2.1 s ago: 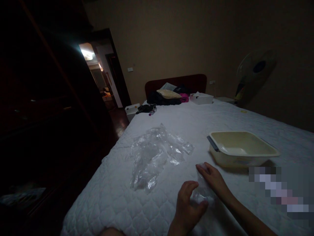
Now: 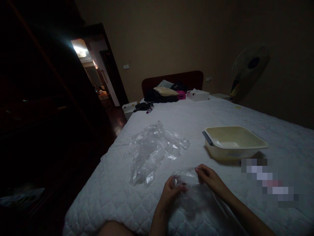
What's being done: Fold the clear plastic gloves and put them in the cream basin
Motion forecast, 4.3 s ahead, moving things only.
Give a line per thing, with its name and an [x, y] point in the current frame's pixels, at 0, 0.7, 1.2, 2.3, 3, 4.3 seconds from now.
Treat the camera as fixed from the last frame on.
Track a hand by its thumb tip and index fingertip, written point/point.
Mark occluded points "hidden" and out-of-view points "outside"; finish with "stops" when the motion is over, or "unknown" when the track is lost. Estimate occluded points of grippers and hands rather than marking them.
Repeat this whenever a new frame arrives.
clear plastic glove: [192, 192] [194, 201] [192, 197] [199, 184] [194, 178] [194, 179]
left hand: [184, 186]/[181, 179] [178, 178]/[178, 177] [175, 175]/[177, 177] [188, 192]/[183, 176] [180, 188]/[180, 181] [180, 187]/[180, 176]
right hand: [196, 169]/[198, 175] [196, 171]/[200, 177] [195, 170]/[195, 172] [201, 158]/[201, 161] [191, 154]/[192, 159] [210, 175]/[203, 167]

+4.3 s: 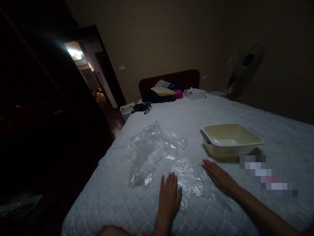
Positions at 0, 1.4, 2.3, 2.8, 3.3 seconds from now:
right hand: [208, 174]/[202, 166] [202, 182]/[197, 183] [195, 175]/[187, 167] [189, 179]/[184, 164] [198, 166]/[195, 156]

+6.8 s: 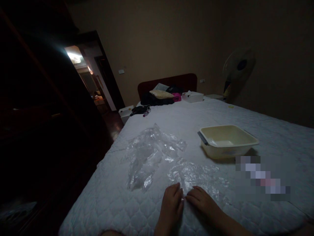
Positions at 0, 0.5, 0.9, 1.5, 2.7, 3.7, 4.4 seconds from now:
left hand: [179, 200]/[183, 190] [177, 195]/[180, 187] [176, 194]/[179, 187] [177, 194]/[180, 187] [179, 199]/[182, 190] [182, 199]/[186, 193] [183, 199]/[187, 193]
right hand: [191, 201]/[185, 200] [190, 193]/[188, 196] [188, 188]/[188, 193] [187, 182]/[184, 177] [188, 185]/[186, 187] [199, 192]/[191, 190] [203, 203]/[193, 198]

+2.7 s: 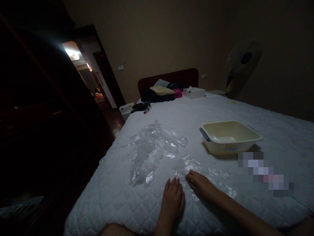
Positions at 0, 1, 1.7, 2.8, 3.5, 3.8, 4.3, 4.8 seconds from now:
clear plastic glove: [199, 174] [196, 175] [196, 177] [196, 177] [194, 175] [196, 175] [198, 180] [199, 180]
left hand: [181, 194]/[184, 186] [184, 194]/[188, 188] [184, 194]/[189, 188] [187, 194]/[190, 190] [186, 194]/[190, 190] [185, 194]/[189, 188] [186, 194]/[189, 189] [188, 195]/[190, 190]
right hand: [189, 181]/[187, 183] [201, 187]/[193, 186] [204, 198]/[195, 194] [201, 191]/[197, 190] [197, 181]/[197, 180] [202, 198]/[196, 193] [203, 213]/[196, 212] [203, 207]/[199, 208]

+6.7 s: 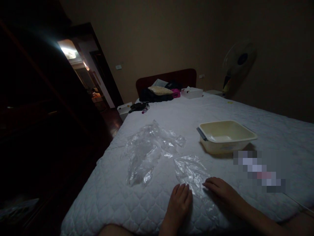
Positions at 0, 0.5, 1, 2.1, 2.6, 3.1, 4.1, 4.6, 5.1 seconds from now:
left hand: [189, 197]/[192, 192] [196, 203]/[198, 197] [196, 203]/[198, 197] [197, 205]/[199, 198] [197, 205]/[198, 198] [198, 205]/[199, 199] [200, 205]/[203, 195] [201, 204]/[203, 197] [201, 204]/[204, 197]
right hand: [209, 189]/[202, 185] [216, 204]/[205, 198] [214, 203]/[204, 199] [202, 186]/[200, 182] [198, 184]/[196, 185] [201, 181]/[196, 179] [221, 200]/[212, 197] [213, 189]/[207, 182] [207, 186]/[203, 184]

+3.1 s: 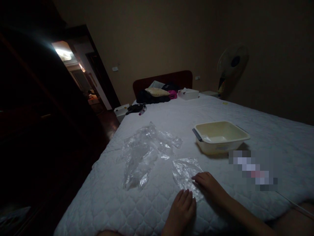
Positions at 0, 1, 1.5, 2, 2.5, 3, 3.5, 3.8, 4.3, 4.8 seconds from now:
clear plastic glove: [189, 176] [193, 178] [191, 176] [191, 175] [190, 175] [195, 178] [194, 177] [194, 177] [192, 176] [190, 175]
right hand: [198, 182]/[193, 180] [216, 201]/[207, 198] [209, 190]/[203, 183] [203, 187]/[199, 185] [201, 188]/[195, 184] [215, 179]/[210, 177] [215, 186]/[209, 184] [214, 184]/[210, 183] [204, 180]/[201, 174] [200, 184]/[198, 186]

